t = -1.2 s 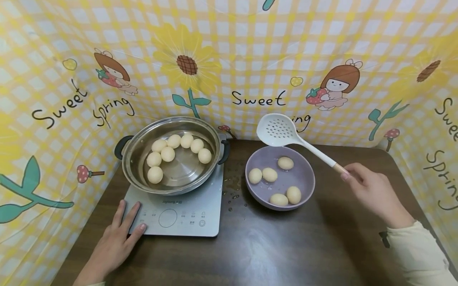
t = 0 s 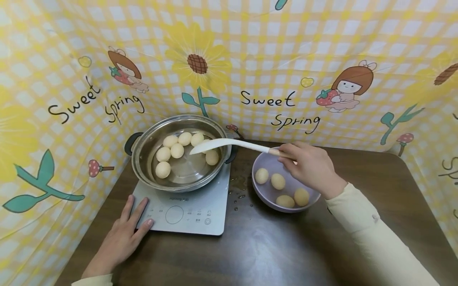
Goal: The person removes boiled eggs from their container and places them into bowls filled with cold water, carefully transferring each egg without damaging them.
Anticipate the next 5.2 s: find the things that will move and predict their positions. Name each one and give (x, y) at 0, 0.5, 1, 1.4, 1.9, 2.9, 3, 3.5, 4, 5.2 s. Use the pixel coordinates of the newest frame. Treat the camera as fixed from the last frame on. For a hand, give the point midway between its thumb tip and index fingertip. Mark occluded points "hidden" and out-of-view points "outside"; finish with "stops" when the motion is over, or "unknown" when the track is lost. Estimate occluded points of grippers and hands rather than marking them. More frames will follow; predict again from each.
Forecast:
white slotted spoon: (233, 141) (228, 152) (215, 166) (214, 166) (210, 167) (232, 158) (237, 157) (250, 156) (260, 158) (300, 171)
boiled egg: (212, 157) (211, 166) (184, 179) (185, 179) (180, 174) (202, 157) (207, 156) (220, 152) (229, 153) (271, 168)
right hand: (271, 155) (261, 158) (251, 168) (249, 167) (247, 167) (270, 160) (274, 160) (289, 161) (298, 164) (338, 185)

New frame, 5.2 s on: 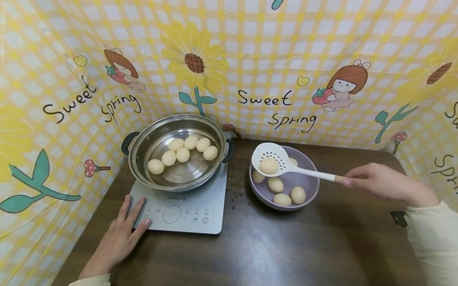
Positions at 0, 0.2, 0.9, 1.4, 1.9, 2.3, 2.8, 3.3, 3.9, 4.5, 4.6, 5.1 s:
white slotted spoon: (297, 169) (302, 170) (313, 147) (301, 148) (255, 138) (231, 143) (224, 146) (217, 159) (208, 164) (208, 165) (209, 165) (213, 164)
boiled egg: (268, 166) (274, 168) (281, 170) stops
boiled egg: (210, 153) (210, 153) (210, 153) (210, 153) (210, 153) (210, 153) (202, 169) (193, 175) (178, 176) (173, 174) (174, 171) (176, 167)
right hand: (334, 183) (339, 187) (347, 177) (331, 178) (291, 163) (269, 155) (262, 156) (255, 163) (245, 166) (243, 167) (244, 167) (247, 165)

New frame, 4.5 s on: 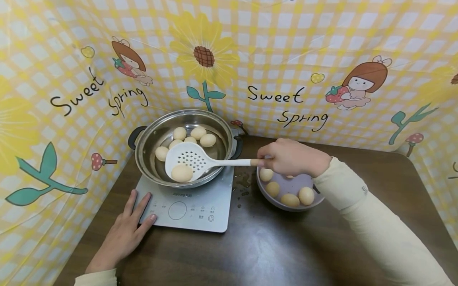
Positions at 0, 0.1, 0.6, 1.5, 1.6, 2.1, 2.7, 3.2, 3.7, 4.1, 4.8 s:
white slotted spoon: (216, 163) (216, 163) (220, 163) (254, 164) (256, 165) (271, 166) (293, 174) (303, 175) (316, 152) (299, 142) (229, 146)
boiled egg: (182, 173) (182, 170) (185, 165) (227, 150) (228, 151) (249, 151) (270, 158) (272, 170) (291, 184) stops
right hand: (252, 166) (253, 166) (256, 165) (291, 171) (294, 172) (311, 177) (332, 188) (339, 191) (352, 180) (334, 174) (264, 158)

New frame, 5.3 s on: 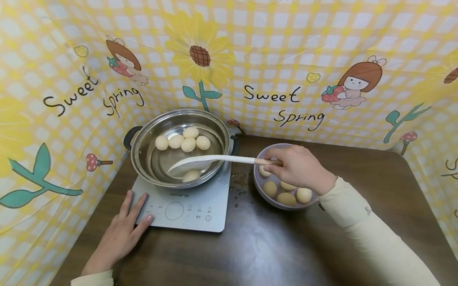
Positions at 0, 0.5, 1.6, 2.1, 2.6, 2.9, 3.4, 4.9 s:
white slotted spoon: (216, 157) (212, 163) (214, 166) (229, 165) (249, 167) (260, 169) (278, 174) (312, 167)
boiled egg: (191, 176) (181, 173) (177, 171) (195, 166) (212, 167) (225, 167) (246, 170) (307, 177)
right hand: (256, 165) (253, 170) (254, 169) (273, 171) (292, 177) (303, 181) (321, 189) (349, 194)

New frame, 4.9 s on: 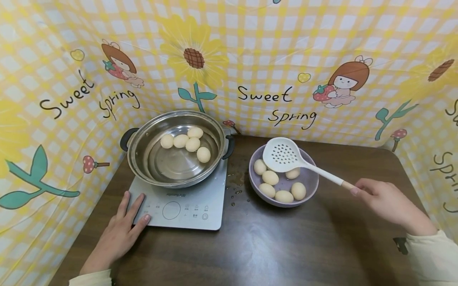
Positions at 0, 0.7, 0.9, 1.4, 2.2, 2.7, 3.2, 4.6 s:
white slotted spoon: (305, 164) (283, 137) (263, 137) (226, 145) (219, 155) (212, 162) (211, 161) (245, 164)
boiled egg: (203, 155) (203, 155) (203, 155) (203, 155) (192, 171) (180, 171) (183, 171) (213, 164)
right hand: (341, 190) (314, 171) (297, 168) (265, 164) (259, 167) (249, 170) (246, 164) (285, 175)

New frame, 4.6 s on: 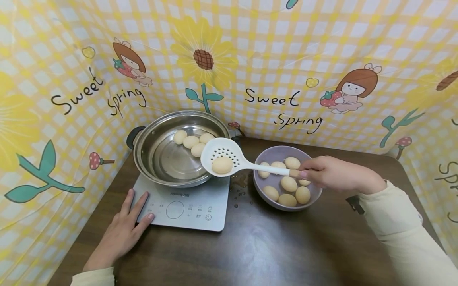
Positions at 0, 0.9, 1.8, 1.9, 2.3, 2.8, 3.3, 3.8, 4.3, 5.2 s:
white slotted spoon: (252, 166) (287, 175) (306, 179) (306, 175) (310, 161) (312, 160) (292, 158) (253, 140) (232, 145) (205, 156)
boiled egg: (222, 165) (258, 171) (281, 179) (281, 177) (282, 186) (282, 186) (282, 186) (282, 186) (282, 186) hidden
boiled egg: (198, 149) (198, 149) (198, 149) (198, 149) (198, 149) (198, 149) (198, 149) (198, 149) (192, 154) (170, 172)
right hand: (291, 178) (326, 192) (341, 201) (342, 199) (346, 191) (343, 194) (322, 189) (282, 171) (260, 167) (234, 172)

